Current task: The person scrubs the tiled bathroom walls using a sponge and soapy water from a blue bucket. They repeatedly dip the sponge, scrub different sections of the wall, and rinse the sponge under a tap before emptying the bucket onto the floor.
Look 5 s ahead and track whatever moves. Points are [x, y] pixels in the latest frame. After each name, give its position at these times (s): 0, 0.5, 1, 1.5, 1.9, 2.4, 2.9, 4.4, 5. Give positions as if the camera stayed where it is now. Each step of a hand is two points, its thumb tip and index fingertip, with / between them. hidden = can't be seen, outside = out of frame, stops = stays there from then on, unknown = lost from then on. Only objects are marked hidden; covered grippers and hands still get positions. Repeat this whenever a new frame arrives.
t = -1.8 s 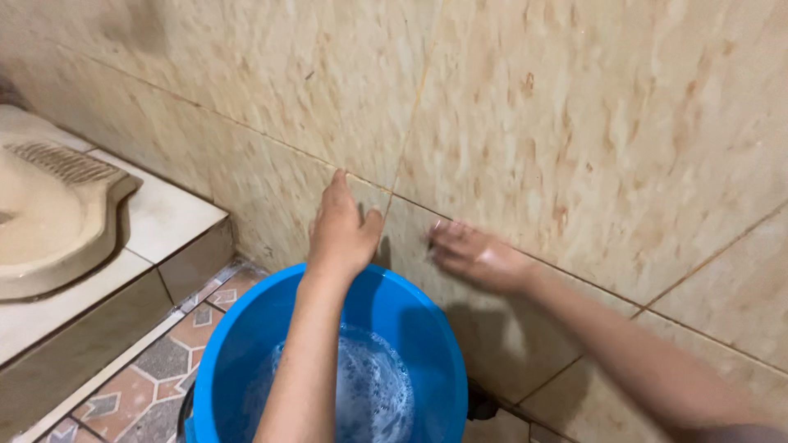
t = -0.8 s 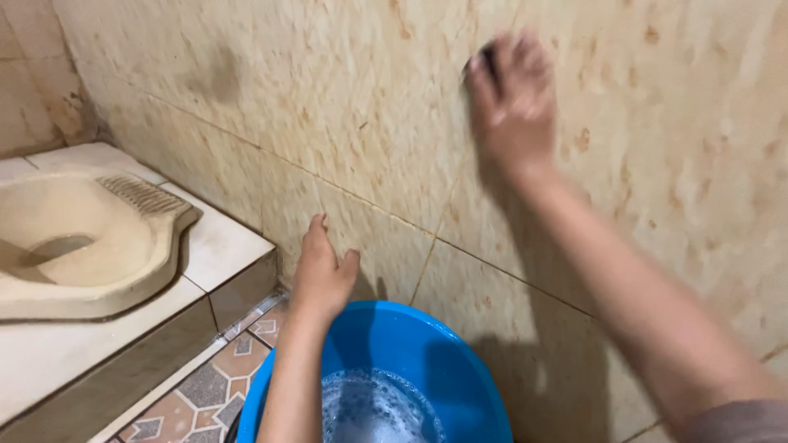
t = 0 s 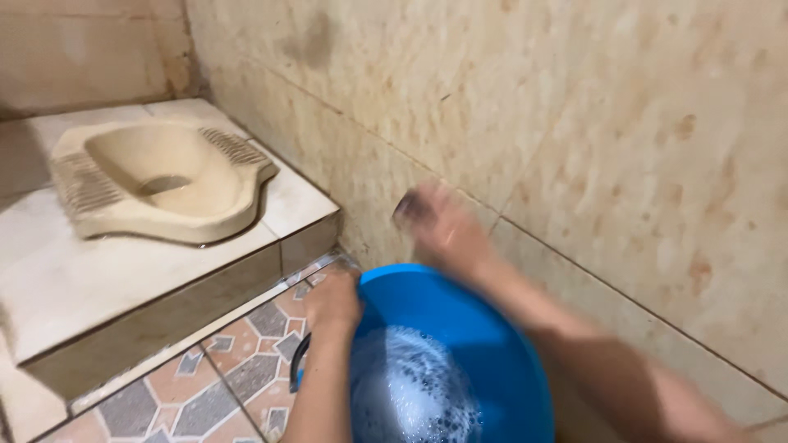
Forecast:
blue plastic bucket: [421, 367] [424, 373] [415, 368] [402, 314] stops
black scrubbing sponge: [410, 207] [391, 350] [416, 402] [503, 59] [511, 32] outside outside outside [511, 85]
left hand: [354, 302]/[355, 285] [336, 304]/[336, 289] [317, 312]/[312, 290] [375, 228]/[360, 216] [372, 233]/[359, 215] [367, 226]/[351, 207] [377, 233]/[357, 210] [400, 202]/[377, 172] [450, 201]/[425, 163]
right hand: [409, 228]/[404, 201] [398, 375]/[393, 353] [393, 402]/[399, 396] [486, 77]/[504, 36] [421, 233]/[411, 214] [503, 17]/outside [537, 41]/[531, 32] outside [524, 111]/[517, 85]

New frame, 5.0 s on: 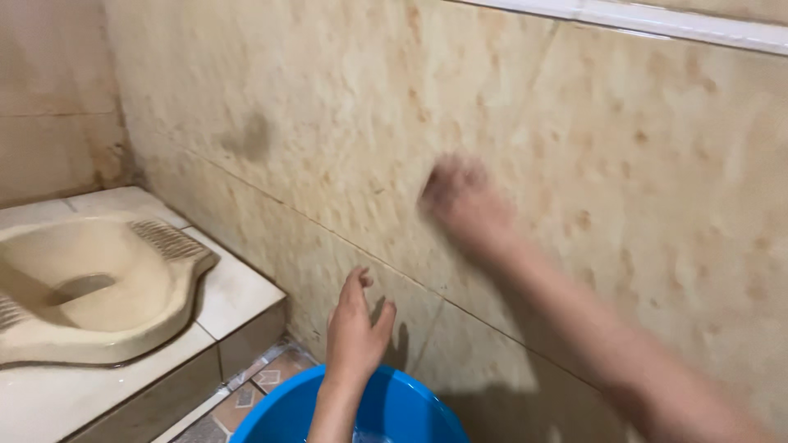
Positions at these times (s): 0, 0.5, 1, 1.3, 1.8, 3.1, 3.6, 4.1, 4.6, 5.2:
black scrubbing sponge: [436, 185] [499, 303] [532, 334] [552, 353] outside outside outside outside outside outside
left hand: [389, 301]/[361, 265] [458, 311]/[426, 259] [515, 331]/[493, 278] [523, 353]/[504, 295] [543, 360]/[521, 307] [548, 327]/[525, 275] [530, 321]/[507, 270] [489, 289]/[467, 244] outside [532, 77]/outside
right hand: [450, 207]/[441, 184] [505, 318]/[487, 297] outside [548, 362]/[526, 345] outside outside [786, 123]/outside [705, 17]/outside outside outside

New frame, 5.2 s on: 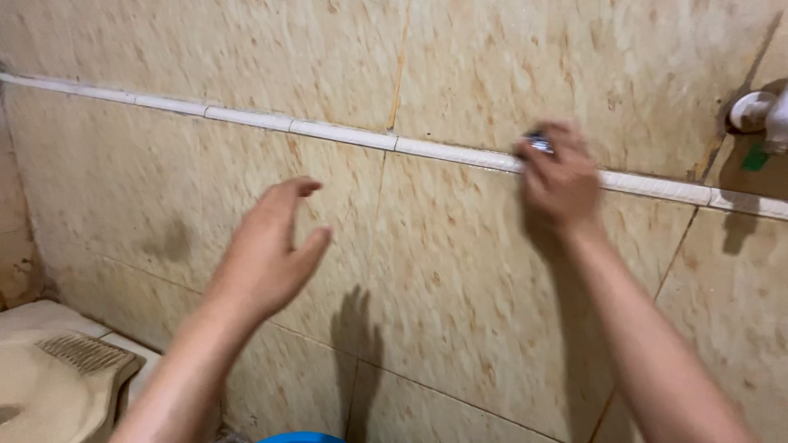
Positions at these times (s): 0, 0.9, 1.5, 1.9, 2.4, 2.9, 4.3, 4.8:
blue plastic bucket: [302, 438] [302, 438] outside outside outside outside hidden hidden
black scrubbing sponge: [539, 145] outside outside outside outside outside hidden outside
left hand: [328, 227]/[313, 181] outside outside outside outside outside outside unknown
right hand: [529, 160]/[521, 147] outside outside outside outside outside unknown

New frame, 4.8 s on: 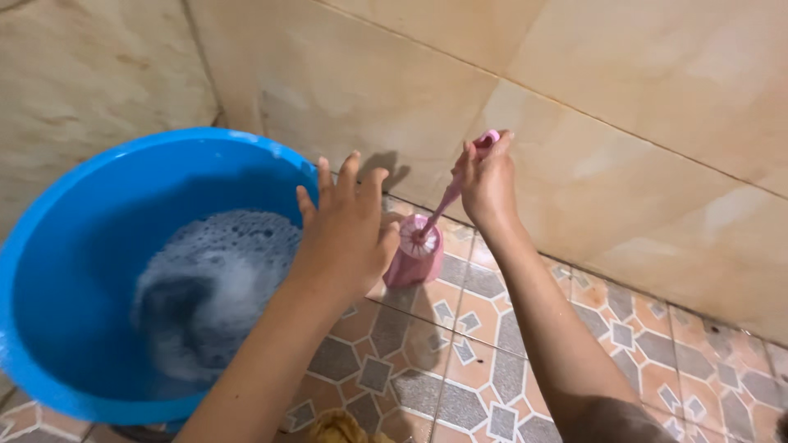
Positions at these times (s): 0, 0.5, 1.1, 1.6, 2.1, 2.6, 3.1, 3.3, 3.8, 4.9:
blue plastic bucket: [172, 277] [172, 277] [172, 277] [172, 277] [172, 277] [172, 277] [172, 277] [172, 277] [221, 267] [263, 237]
black scrubbing sponge: [172, 302] [172, 302] hidden hidden hidden hidden hidden hidden hidden [261, 200]
pink toilet brush with holder: [417, 246] [551, 308] [571, 302] [574, 300] [601, 313] [624, 325] stops
left hand: [394, 230]/[379, 175] [472, 263]/[477, 202] [625, 244]/[642, 177] [591, 262]/[601, 205] [555, 272]/[565, 216] [550, 254]/[559, 201] [276, 164]/[283, 111] [74, 190]/[54, 122] [96, 214]/[74, 187] [188, 158]/[193, 140]
right hand: [470, 142]/[480, 147] [685, 228]/[690, 236] [756, 226]/[765, 230] [657, 215]/[674, 219] [728, 236]/[735, 241] [772, 240]/outside [304, 209]/[304, 204] [168, 310]/[174, 284] [233, 350]/[232, 333] [292, 235]/[294, 228]

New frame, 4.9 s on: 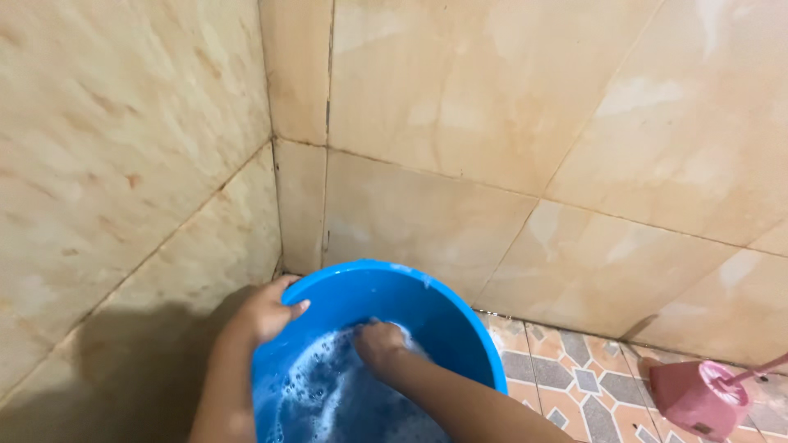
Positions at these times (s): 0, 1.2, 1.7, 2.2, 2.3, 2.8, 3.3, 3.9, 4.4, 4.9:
black scrubbing sponge: [367, 327] [769, 37] outside outside outside outside [642, 88] [672, 40] outside outside
left hand: [311, 300]/[307, 283] [657, 78]/[661, 17] [638, 119]/[643, 77] [611, 112]/[608, 73] [624, 103]/[624, 61] [598, 100]/[593, 56] [623, 93]/[627, 40] [645, 58]/[637, 4] outside outside
right hand: [373, 357]/[372, 349] [742, 39]/outside outside [729, 87]/[770, 57] [725, 84]/[767, 65] [723, 98]/[762, 71] [620, 104]/[627, 72] [577, 51]/[588, 15] [707, 10]/outside outside

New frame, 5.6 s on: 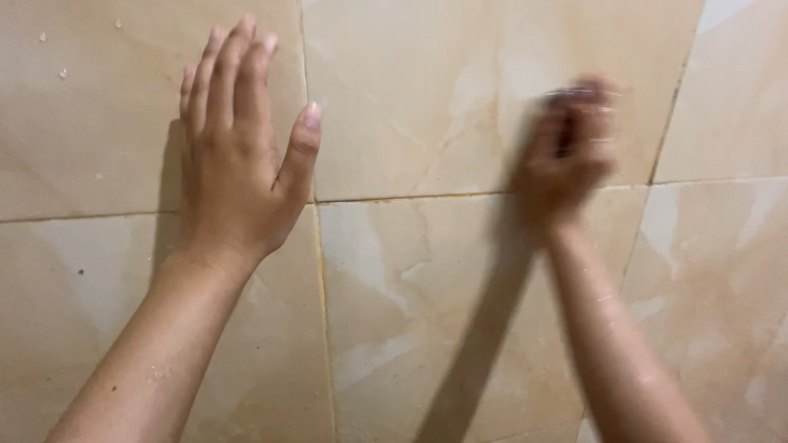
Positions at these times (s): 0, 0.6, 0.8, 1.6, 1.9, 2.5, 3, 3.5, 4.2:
black scrubbing sponge: [566, 113] [382, 89] [678, 118] [646, 269] [379, 429] [423, 405] [609, 347] [495, 363] [594, 342]
left hand: [317, 113]/[268, 38] [302, 120]/[265, 56] [348, 181]/[313, 114] [420, 319]/[405, 252] [427, 330]/[399, 263] [438, 376]/[410, 298] [440, 374]/[413, 299] [445, 374]/[416, 299] [433, 375]/[415, 302]
right hand: [550, 112]/[566, 93] [383, 124]/[386, 94] [644, 122]/[676, 97] [619, 274]/[655, 260] [395, 435]/[368, 430] [440, 399]/[443, 373] [591, 356]/[620, 339] [483, 383]/[510, 358] [568, 344]/[596, 335]

